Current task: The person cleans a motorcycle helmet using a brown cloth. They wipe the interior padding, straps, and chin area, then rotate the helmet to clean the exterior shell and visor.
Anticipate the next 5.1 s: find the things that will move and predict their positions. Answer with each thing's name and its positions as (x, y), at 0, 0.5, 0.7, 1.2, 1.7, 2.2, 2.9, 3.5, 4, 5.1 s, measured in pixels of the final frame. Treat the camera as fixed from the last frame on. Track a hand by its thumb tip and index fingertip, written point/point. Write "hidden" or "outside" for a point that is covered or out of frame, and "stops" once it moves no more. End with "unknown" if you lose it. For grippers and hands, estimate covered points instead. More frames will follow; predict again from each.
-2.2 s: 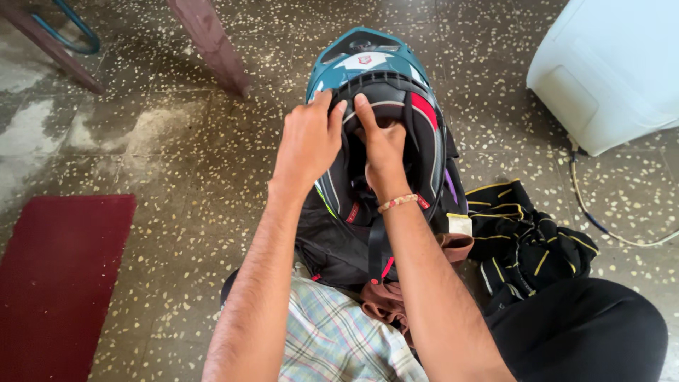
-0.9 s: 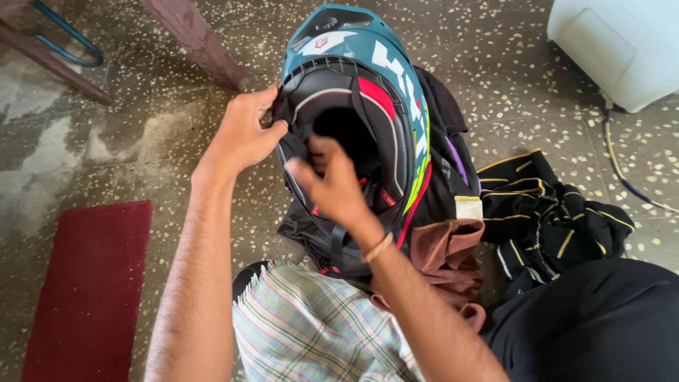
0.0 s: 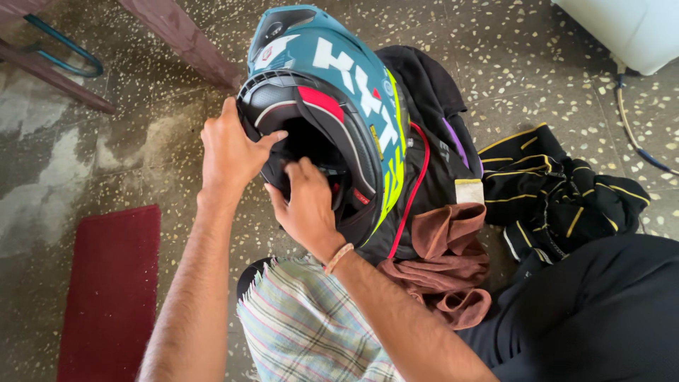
teal and neon yellow motorcycle helmet: (324, 125) (322, 124) (318, 126) (324, 124) (317, 128) (319, 128) (335, 126) stops
left hand: (284, 134)/(245, 113) (274, 150)/(238, 107) (278, 138)/(239, 116) (281, 137)/(240, 115) (274, 139)/(236, 119) (275, 142)/(238, 118) (290, 136)/(253, 109) (289, 138)/(254, 107) stops
right hand: (271, 185)/(285, 171) (272, 195)/(293, 141) (276, 200)/(295, 148) (291, 189)/(291, 172) (299, 177)/(283, 156) (301, 183)/(291, 174) (290, 141)/(290, 144) (303, 150)/(300, 150) (289, 166)/(287, 148) (311, 166)/(308, 157)

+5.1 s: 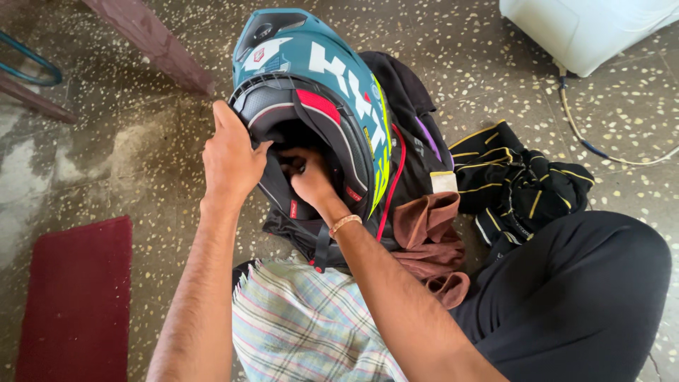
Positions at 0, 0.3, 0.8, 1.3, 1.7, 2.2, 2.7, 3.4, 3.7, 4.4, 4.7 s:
teal and neon yellow motorcycle helmet: (313, 125) (314, 127) (323, 118) (314, 119) (309, 129) (324, 131) (347, 120) (396, 114) (401, 128) (411, 124) (410, 132)
left hand: (270, 143)/(232, 116) (272, 144)/(235, 118) (284, 142)/(244, 104) (292, 132)/(244, 99) (293, 133)/(255, 89) (299, 153)/(261, 95) (377, 199)/(375, 178) (400, 170)/(385, 150) (403, 166)/(390, 148) (405, 178)/(405, 163) (403, 178)/(403, 162)
right hand: (289, 169)/(285, 159) (285, 165)/(285, 160) (299, 176)/(291, 162) (325, 206)/(313, 184) (320, 226)/(318, 195) (392, 169)/(435, 133) (380, 185)/(403, 155) (387, 199)/(394, 200) (408, 192)/(410, 182) (397, 165)/(399, 142) (401, 171)/(399, 148)

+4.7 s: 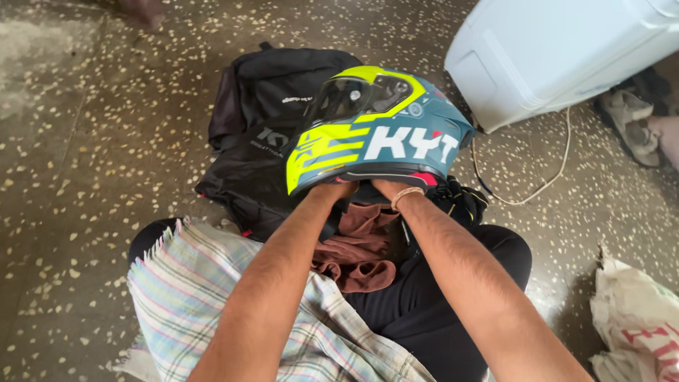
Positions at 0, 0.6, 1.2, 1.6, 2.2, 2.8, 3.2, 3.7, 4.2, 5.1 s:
teal and neon yellow motorcycle helmet: (378, 133) (377, 137) (372, 135) (381, 138) (373, 139) (337, 110) (319, 90) (311, 88) (300, 80) (323, 84)
brown cloth: (358, 249) (358, 249) (358, 249) (358, 249) (358, 249) (358, 249) (358, 249) (363, 250) (358, 151) (346, 195)
left hand: (357, 171)/(358, 157) (358, 171)/(356, 158) (360, 169)/(354, 156) (357, 166)/(348, 153) (351, 158)/(340, 146) (360, 140)/(360, 147) (371, 108)/(356, 92) (354, 105)/(338, 81) (352, 108)/(350, 77) (372, 112)/(343, 88)
right hand: (367, 161)/(369, 141) (364, 167)/(366, 153) (367, 164)/(371, 149) (373, 172)/(375, 158) (399, 206)/(390, 207) (406, 108)/(437, 102) (398, 92)/(391, 91) (361, 225)/(365, 218) (346, 40)/(358, 3) (309, 215)/(312, 192)

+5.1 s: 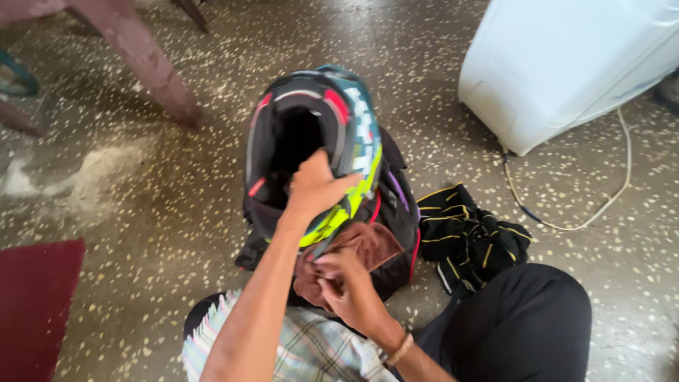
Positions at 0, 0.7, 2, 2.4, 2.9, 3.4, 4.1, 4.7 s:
teal and neon yellow motorcycle helmet: (313, 157) (323, 144) (306, 182) (306, 182) (303, 182) (305, 179) (305, 177) (297, 182)
brown cloth: (348, 260) (375, 262) (354, 306) (341, 283) (341, 283) (341, 283) (341, 283) (352, 298)
left hand: (361, 173)/(334, 155) (251, 162)/(270, 148) (291, 163)/(276, 140) (343, 156)/(330, 125) (347, 155)/(334, 124) (343, 156)/(328, 127) (342, 155)/(328, 127) (335, 143)/(326, 130)
right hand: (324, 281)/(322, 259) (402, 237)/(388, 229) (336, 294)/(329, 297) (337, 258)/(330, 272) (309, 273)/(302, 277) (337, 258)/(328, 273) (339, 260)/(329, 274) (377, 284)/(353, 286)

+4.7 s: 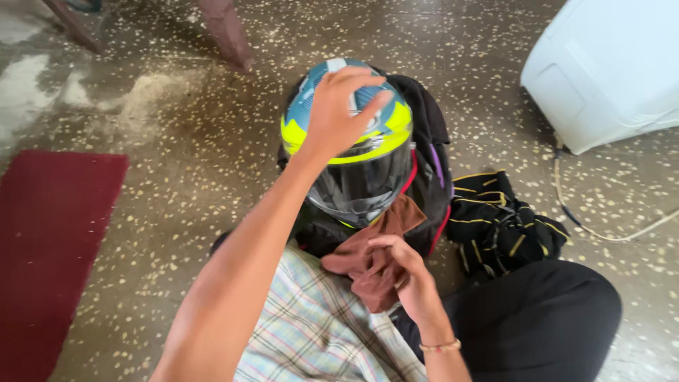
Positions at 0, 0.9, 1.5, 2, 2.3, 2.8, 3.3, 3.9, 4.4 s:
brown cloth: (377, 255) (371, 299) (389, 249) (387, 215) (378, 214) (350, 220) (373, 220) (374, 215) (346, 223)
left hand: (387, 99)/(380, 85) (392, 242)/(373, 227) (366, 123)/(326, 59) (366, 140)/(313, 65) (361, 140)/(313, 71) (367, 133)/(319, 68) (358, 140)/(314, 67) (361, 138)/(315, 70) (363, 137)/(318, 70)
right hand: (399, 251)/(374, 248) (352, 294)/(344, 284) (427, 212)/(400, 201) (433, 197)/(401, 181) (422, 196)/(392, 181) (373, 198)/(340, 187) (437, 192)/(392, 173) (421, 196)/(390, 174) (356, 199)/(334, 181)

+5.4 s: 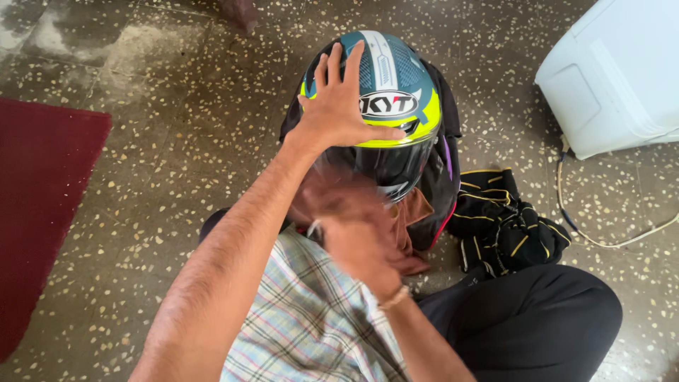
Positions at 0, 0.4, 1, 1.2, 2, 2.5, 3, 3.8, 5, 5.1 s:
brown cloth: (355, 212) (388, 221) (384, 245) stops
left hand: (399, 143)/(358, 43) (400, 140)/(357, 42) (394, 135)/(349, 43) (367, 137)/(310, 99) (386, 211)/(339, 183) (385, 211)/(335, 187) (387, 209)/(338, 186) (349, 107)/(302, 66) (390, 117)/(333, 39) (387, 108)/(326, 46)
right hand: (340, 223)/(329, 203) (439, 181)/(449, 168) (378, 208)/(374, 223) (373, 204)/(372, 216) (381, 214)/(390, 216) (386, 214)/(387, 206) (389, 215)/(387, 211) (364, 207)/(376, 190) (362, 206)/(369, 189) (365, 201)/(392, 167)

